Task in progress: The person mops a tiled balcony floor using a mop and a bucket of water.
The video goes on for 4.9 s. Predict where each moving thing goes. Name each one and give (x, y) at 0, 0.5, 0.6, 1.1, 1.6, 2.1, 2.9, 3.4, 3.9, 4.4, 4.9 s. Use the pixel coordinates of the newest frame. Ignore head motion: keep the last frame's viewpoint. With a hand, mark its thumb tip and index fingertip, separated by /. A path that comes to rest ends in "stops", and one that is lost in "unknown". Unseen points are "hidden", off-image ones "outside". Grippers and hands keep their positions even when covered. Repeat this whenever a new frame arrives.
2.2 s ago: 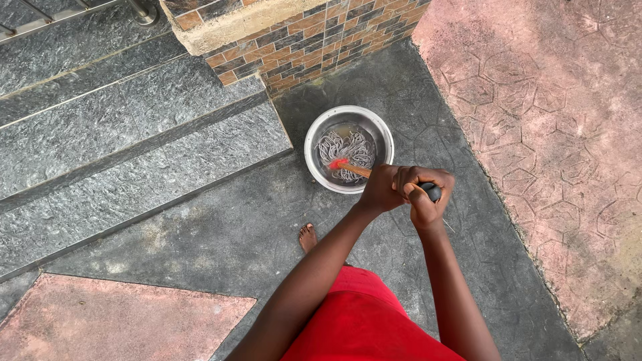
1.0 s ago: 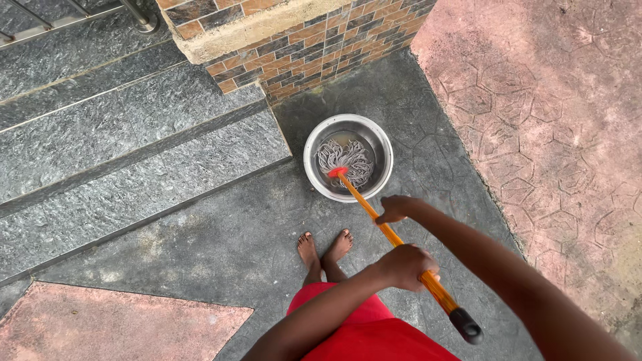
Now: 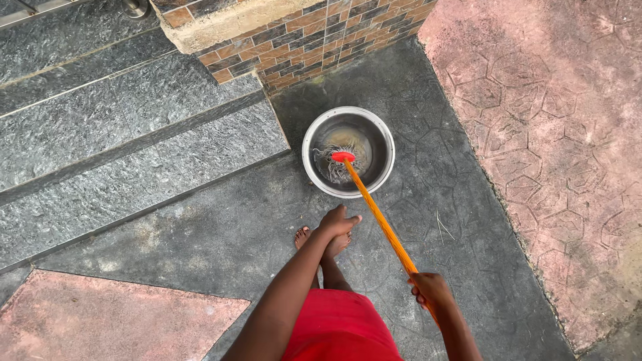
string mop with orange handle and red head: (375, 211) (357, 243) (359, 242) (350, 249) (361, 262) (353, 262) (342, 253) (339, 249) (345, 254) (373, 241) (369, 241)
left hand: (363, 218)/(346, 208) (345, 186)/(339, 200) (340, 184)/(338, 198) (339, 196)/(346, 206) (357, 239)/(363, 253) (302, 210)/(333, 231) (364, 148)/(356, 143) (358, 161)/(357, 153) (364, 145)/(359, 138) (337, 203)/(355, 218) (358, 197)/(362, 212)

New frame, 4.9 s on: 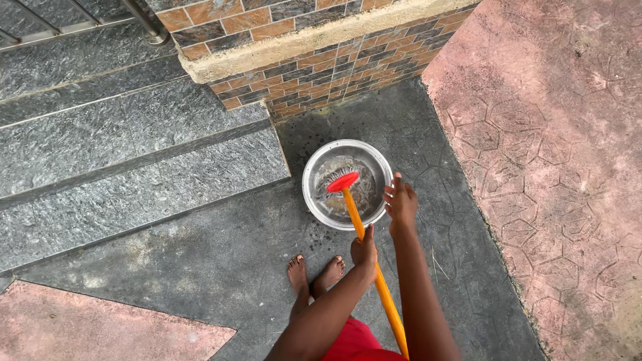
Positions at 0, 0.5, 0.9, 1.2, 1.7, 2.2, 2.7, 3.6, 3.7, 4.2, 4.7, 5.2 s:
string mop with orange handle and red head: (376, 271) (413, 281) (368, 268) (341, 262) (249, 250) (147, 280) (154, 335) outside outside outside outside outside
left hand: (369, 225)/(371, 240) (318, 226)/(320, 230) (265, 256)/(271, 258) (253, 265)/(256, 266) (224, 243)/(224, 246) (138, 240)/(129, 224) (173, 247)/(165, 243) (14, 324)/(44, 336) outside/(16, 340) outside outside outside
right hand: (393, 177)/(387, 183) (362, 275)/(348, 274) (426, 280)/(431, 249) (401, 265)/(405, 262) (149, 345)/(176, 348) outside outside outside outside outside outside outside

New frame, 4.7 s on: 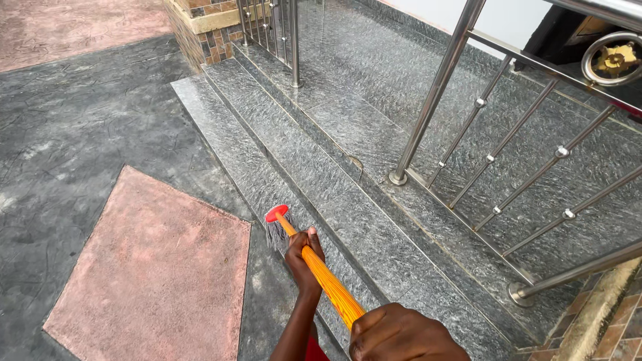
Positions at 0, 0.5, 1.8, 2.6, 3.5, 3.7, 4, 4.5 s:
string mop with orange handle and red head: (319, 271) (326, 137) outside outside (536, 53) (537, 56) (535, 56) (560, 87)
left hand: (313, 227)/(311, 247) (319, 128)/(319, 141) outside outside (509, 73)/(508, 75) (499, 76)/(496, 77) (493, 83)/(490, 83) (511, 113)/(509, 115)
right hand: outside (381, 147)/(387, 164) outside outside (512, 37)/(511, 39) (501, 39)/(501, 40) (503, 24)/(497, 26) (518, 47)/(514, 51)

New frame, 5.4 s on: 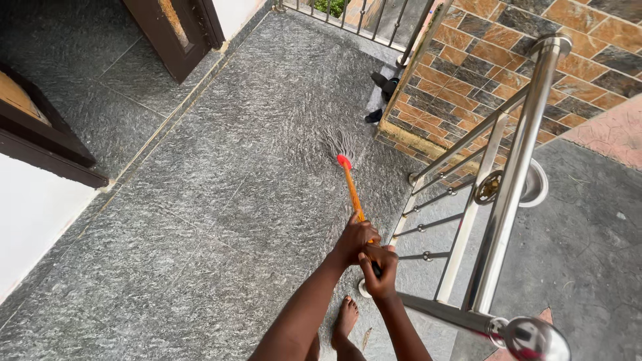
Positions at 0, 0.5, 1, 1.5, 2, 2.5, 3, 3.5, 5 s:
string mop with orange handle and red head: (354, 197) (358, 250) (371, 182) (384, 148) (380, 177) (365, 224) (335, 316) (334, 338) (316, 170)
left hand: (380, 249)/(370, 248) (393, 327)/(372, 325) (384, 235)/(375, 233) (389, 192)/(388, 193) (384, 224)/(385, 224) (373, 272)/(372, 274) outside/(361, 357) outside (344, 204)/(342, 200)
right hand: (362, 256)/(371, 266) (362, 346)/(374, 350) (357, 247)/(368, 251) (380, 192)/(388, 200) (378, 231)/(385, 240) (361, 291)/(372, 300) outside outside (345, 208)/(348, 221)

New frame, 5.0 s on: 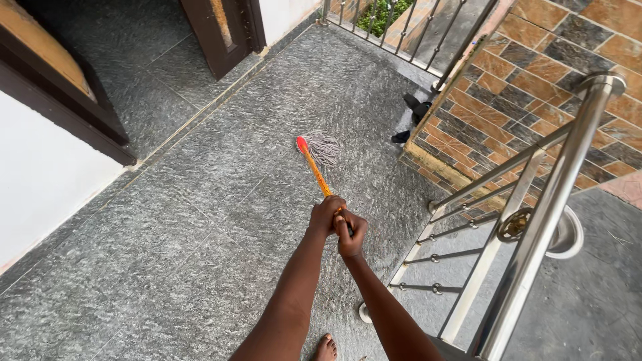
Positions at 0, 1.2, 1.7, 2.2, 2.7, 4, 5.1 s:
string mop with orange handle and red head: (318, 175) (285, 310) outside (258, 350) (280, 321) (291, 203) outside
left hand: (344, 214)/(342, 210) outside outside outside outside (326, 241)/(325, 231) outside
right hand: (340, 218)/(342, 231) outside outside outside outside (323, 243)/(318, 252) outside

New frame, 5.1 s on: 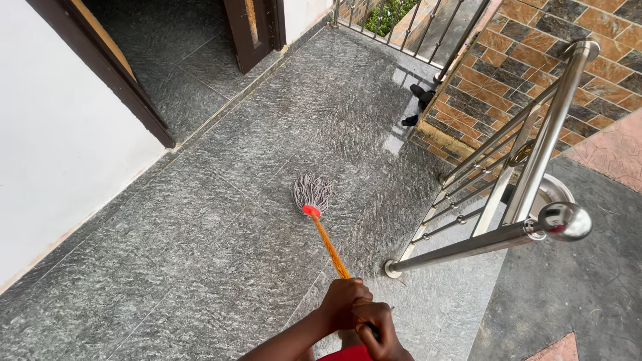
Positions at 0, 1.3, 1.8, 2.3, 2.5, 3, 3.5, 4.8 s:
string mop with orange handle and red head: (330, 247) (325, 143) (324, 135) (327, 186) (324, 214) (314, 269) (319, 287) (352, 290)
left hand: (370, 315)/(356, 310) (339, 175)/(337, 180) (337, 169)/(333, 174) (342, 230)/(338, 233) (339, 260)/(335, 264) (327, 318)/(323, 316) (340, 328)/(337, 334) (356, 327)/(356, 329)
right hand: (363, 329)/(369, 331) (331, 185)/(336, 187) (326, 180)/(331, 182) (329, 253)/(333, 251) (325, 290)/(329, 289) outside/(306, 360) outside outside

